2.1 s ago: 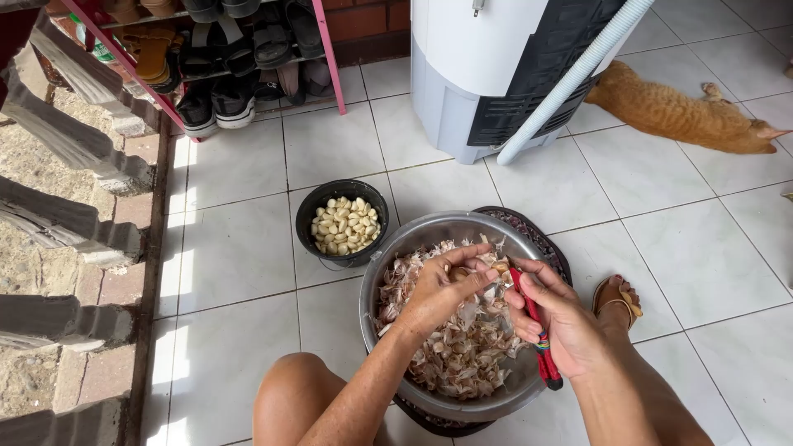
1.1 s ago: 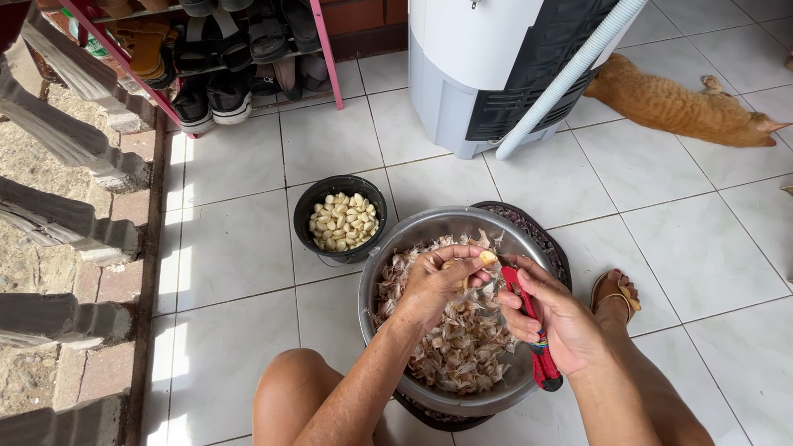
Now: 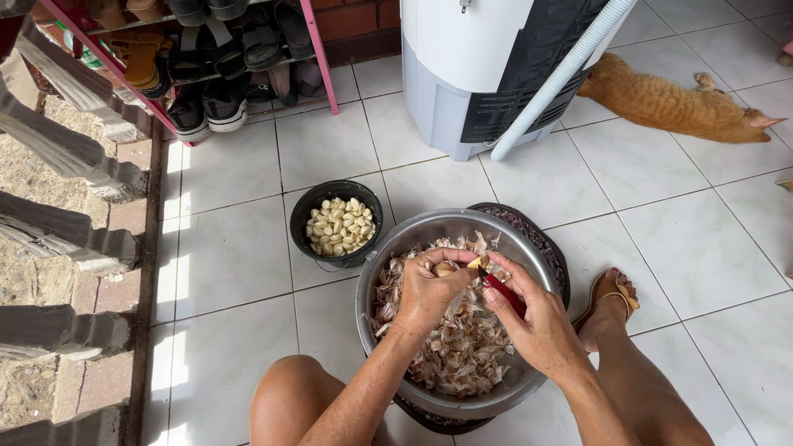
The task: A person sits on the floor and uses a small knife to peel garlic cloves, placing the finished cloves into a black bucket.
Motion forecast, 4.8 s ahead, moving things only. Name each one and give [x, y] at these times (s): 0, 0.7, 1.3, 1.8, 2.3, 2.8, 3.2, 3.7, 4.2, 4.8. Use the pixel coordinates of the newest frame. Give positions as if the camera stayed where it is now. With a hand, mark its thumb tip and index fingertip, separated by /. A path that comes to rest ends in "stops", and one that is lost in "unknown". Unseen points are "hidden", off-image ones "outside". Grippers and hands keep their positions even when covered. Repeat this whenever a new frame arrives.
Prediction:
red utility knife: [511, 299] [510, 295] [532, 318] [530, 325] [530, 286] [542, 304] [547, 304] [533, 293] [513, 288] [501, 282]
partial garlic bulb: [445, 268] [443, 269] [435, 263] [443, 254] [483, 279] [481, 282] [454, 276] [457, 284] [453, 289] [455, 293]
garlic clove: hidden hidden hidden hidden hidden [507, 278] [516, 265] [491, 280] [476, 259] [479, 266]
left hand: [477, 269]/[479, 261] [472, 271]/[458, 255] [469, 269]/[444, 246] [450, 273]/[444, 237] [497, 295]/[496, 261] [494, 300]/[495, 263] [488, 281]/[482, 261] [491, 291]/[494, 291] [470, 265]/[472, 260] [477, 271]/[475, 270]
right hand: [487, 294]/[488, 251] [487, 290]/[490, 252] [520, 273]/[505, 256] [507, 271]/[499, 251] [499, 283]/[497, 277] [523, 285]/[507, 268] [524, 265]/[518, 255] [499, 289]/[491, 271] [499, 292]/[491, 252] [494, 290]/[485, 259]

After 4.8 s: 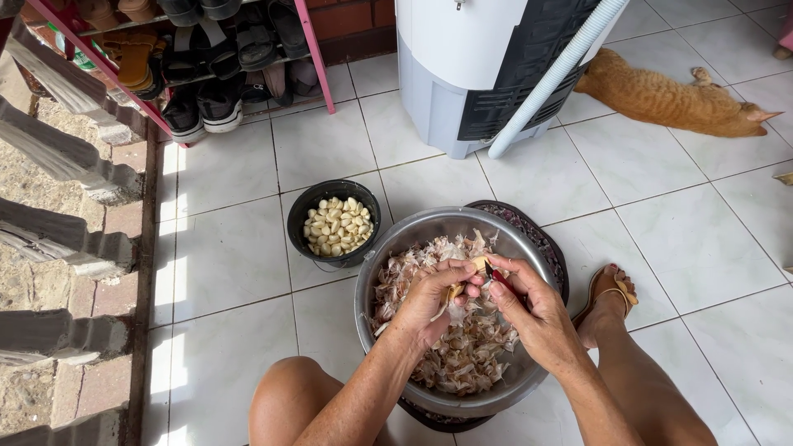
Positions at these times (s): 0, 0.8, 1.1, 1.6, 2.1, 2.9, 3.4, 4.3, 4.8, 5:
red utility knife: [501, 280] [523, 328] [539, 317] [537, 305] stops
garlic clove: [478, 264] [481, 270] [485, 273] [494, 280] [495, 282] [501, 280] [495, 277] stops
left hand: [476, 269]/[475, 267] [481, 274]/[481, 260] [489, 280]/[484, 266] [493, 279]/[493, 270] [495, 284]/[494, 269] [496, 293]/[489, 267] [489, 288]/[495, 259] [494, 272]/[488, 266] [495, 282]/[495, 272] [494, 281]/[496, 271]
right hand: [494, 288]/[484, 257] [502, 282]/[483, 263] [509, 278]/[519, 250] [497, 290]/[499, 279] [503, 283]/[504, 277] [505, 286]/[503, 278] [507, 280]/[505, 275] [502, 273]/[508, 265] [503, 275]/[500, 280] [505, 271]/[499, 280]

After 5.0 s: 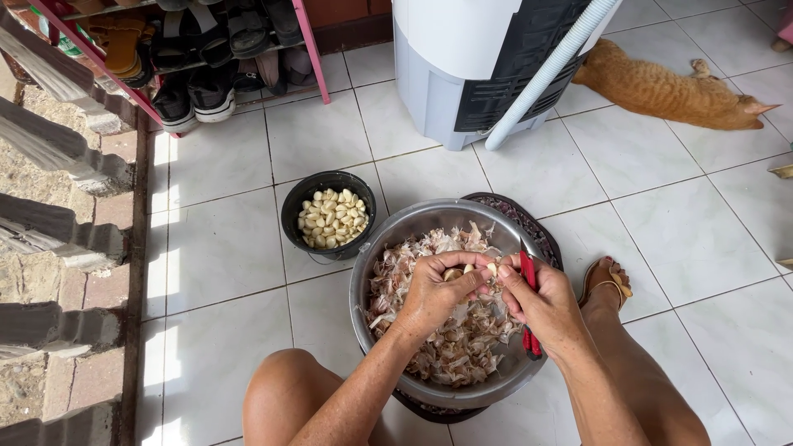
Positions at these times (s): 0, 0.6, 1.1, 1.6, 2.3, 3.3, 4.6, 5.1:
red utility knife: [529, 295] [537, 293] [530, 293] [525, 290] [529, 284] [558, 293] [541, 293] [564, 287]
partial garlic bulb: [454, 274] [454, 284] [458, 289] [461, 292] [466, 281] [391, 234] [489, 277] [393, 253]
garlic clove: [492, 268] [477, 260] [485, 264] [483, 271] [489, 279] [393, 199] hidden hidden
left hand: [491, 275]/[492, 264] [473, 257]/[478, 249] [481, 260]/[483, 253] [481, 267]/[492, 262] [494, 289]/[492, 280] [391, 198]/[384, 197] [498, 293]/[499, 259] [399, 243]/[390, 232]
right hand: [502, 264]/[496, 274] [509, 262]/[506, 268] [496, 279]/[496, 270] [497, 283]/[494, 281] [498, 284]/[499, 278] [525, 261]/[525, 261] [502, 282]/[506, 273] [555, 252]/[553, 239]

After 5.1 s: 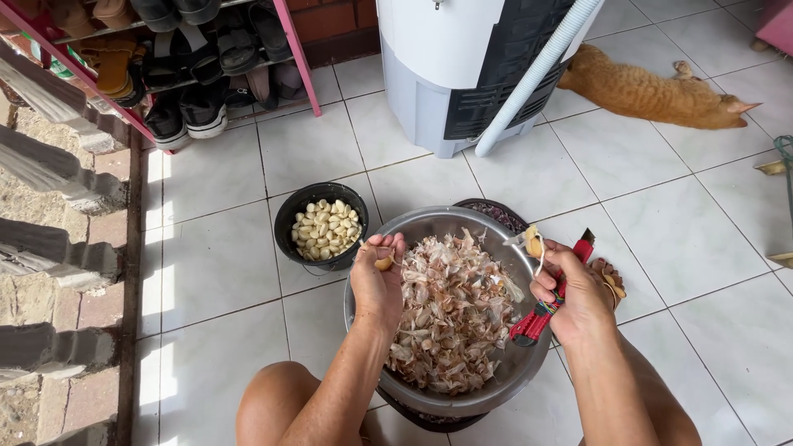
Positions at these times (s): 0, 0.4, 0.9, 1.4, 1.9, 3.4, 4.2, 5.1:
red utility knife: [554, 290] [514, 309] [497, 281] [494, 277] [518, 314] [516, 319] [543, 297] [534, 289]
partial garlic bulb: [384, 261] [443, 273] [435, 273] [445, 277] [431, 268] [432, 269] [444, 292] [378, 252]
garlic clove: [533, 243] [482, 257] [467, 263] [466, 264] [467, 256] [472, 264] [463, 264] hidden
left hand: [390, 251]/[381, 240] [477, 265]/[475, 262] [469, 272]/[471, 265] [470, 273]/[470, 263] [466, 266]/[472, 251] [472, 269]/[470, 255] [463, 266]/[470, 259] [368, 232]/[367, 230]
right hand: [544, 255]/[542, 243] [486, 273]/[487, 266] [489, 277]/[479, 247] [486, 277]/[477, 257] [502, 265]/[488, 256] [500, 268]/[483, 256] [543, 244]/[528, 229] [516, 282]/[504, 269]

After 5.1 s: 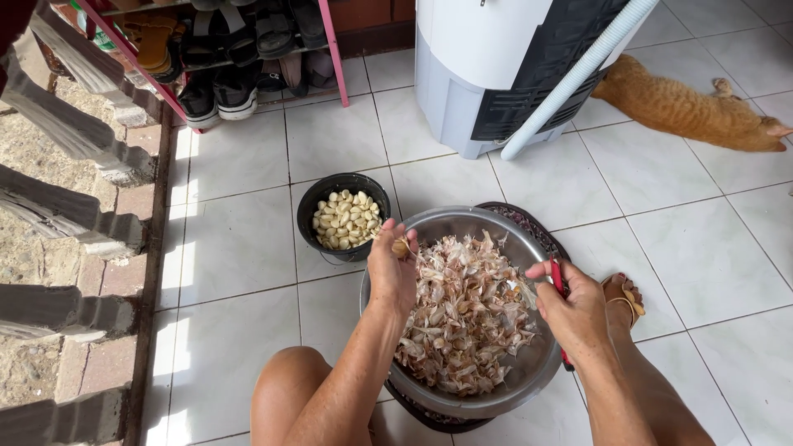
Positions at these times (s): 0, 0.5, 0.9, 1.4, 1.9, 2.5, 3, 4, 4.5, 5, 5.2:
red utility knife: [560, 297] [542, 290] [544, 281] [540, 311] [529, 316] [520, 288] [533, 325] [533, 331] [531, 326] [544, 330] [548, 322]
partial garlic bulb: [401, 248] [501, 282] [504, 283] [469, 262] [466, 272] hidden hidden [455, 265] [458, 264] [461, 271] [466, 270]
garlic clove: hidden hidden hidden [510, 261] [503, 254] [492, 259] [497, 265] [489, 255] [484, 252] [494, 265] [502, 268]
left hand: [394, 227]/[392, 224] [504, 296]/[509, 263] [508, 292]/[508, 270] [479, 276]/[477, 257] [511, 268]/[505, 250] [494, 267]/[499, 256] [493, 274]/[493, 259] [488, 265]/[487, 246] [491, 263]/[493, 251] [501, 286]/[491, 264] [508, 285]/[494, 241]
right hand: [542, 289]/[530, 275] [509, 289]/[516, 278] [514, 283]/[514, 280] [517, 269]/[516, 262] [510, 270]/[503, 262] [506, 284]/[501, 249] [513, 278]/[507, 262] [513, 285]/[505, 252] [513, 280]/[493, 260] [520, 278]/[507, 259] [532, 272]/[516, 259]

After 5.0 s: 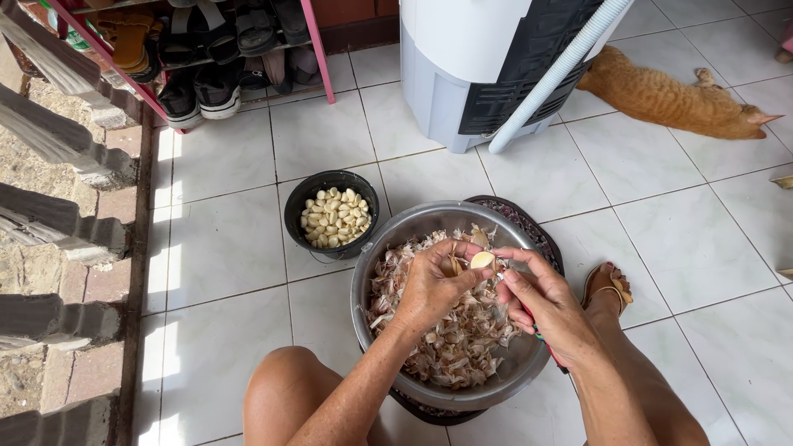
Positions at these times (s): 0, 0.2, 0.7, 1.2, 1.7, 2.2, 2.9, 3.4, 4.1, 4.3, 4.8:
red utility knife: [533, 322] [537, 314] [549, 306] [511, 283] [533, 297] [535, 305] [536, 306] [534, 306] [512, 278] [525, 314] [531, 318]
partial garlic bulb: [450, 265] [454, 265] [396, 244] [475, 268] [493, 269] [452, 247] hidden hidden hidden hidden hidden
garlic clove: [482, 259] [490, 261] [387, 211] hidden hidden hidden hidden hidden hidden hidden hidden
garlic clove: hidden hidden hidden hidden hidden [511, 262] [506, 266] [491, 255] [482, 257] [485, 259] [489, 262]
left hand: [490, 279]/[479, 258] [496, 278]/[481, 235] [385, 213]/[397, 212] [466, 259]/[479, 236] [490, 277]/[491, 263] [466, 248]/[460, 240] [444, 233]/[441, 223] [491, 265]/[487, 257] [484, 269]/[483, 262] [488, 268]/[489, 260] [499, 273]/[497, 262]
right hand: [508, 271]/[495, 252] [520, 265]/[504, 252] [541, 257]/[531, 238] [474, 281]/[489, 262] [502, 274]/[500, 275] [528, 249]/[515, 253] [516, 268]/[507, 268] [511, 267]/[508, 267] [503, 273]/[495, 251] [506, 270]/[493, 255] [510, 271]/[496, 260]

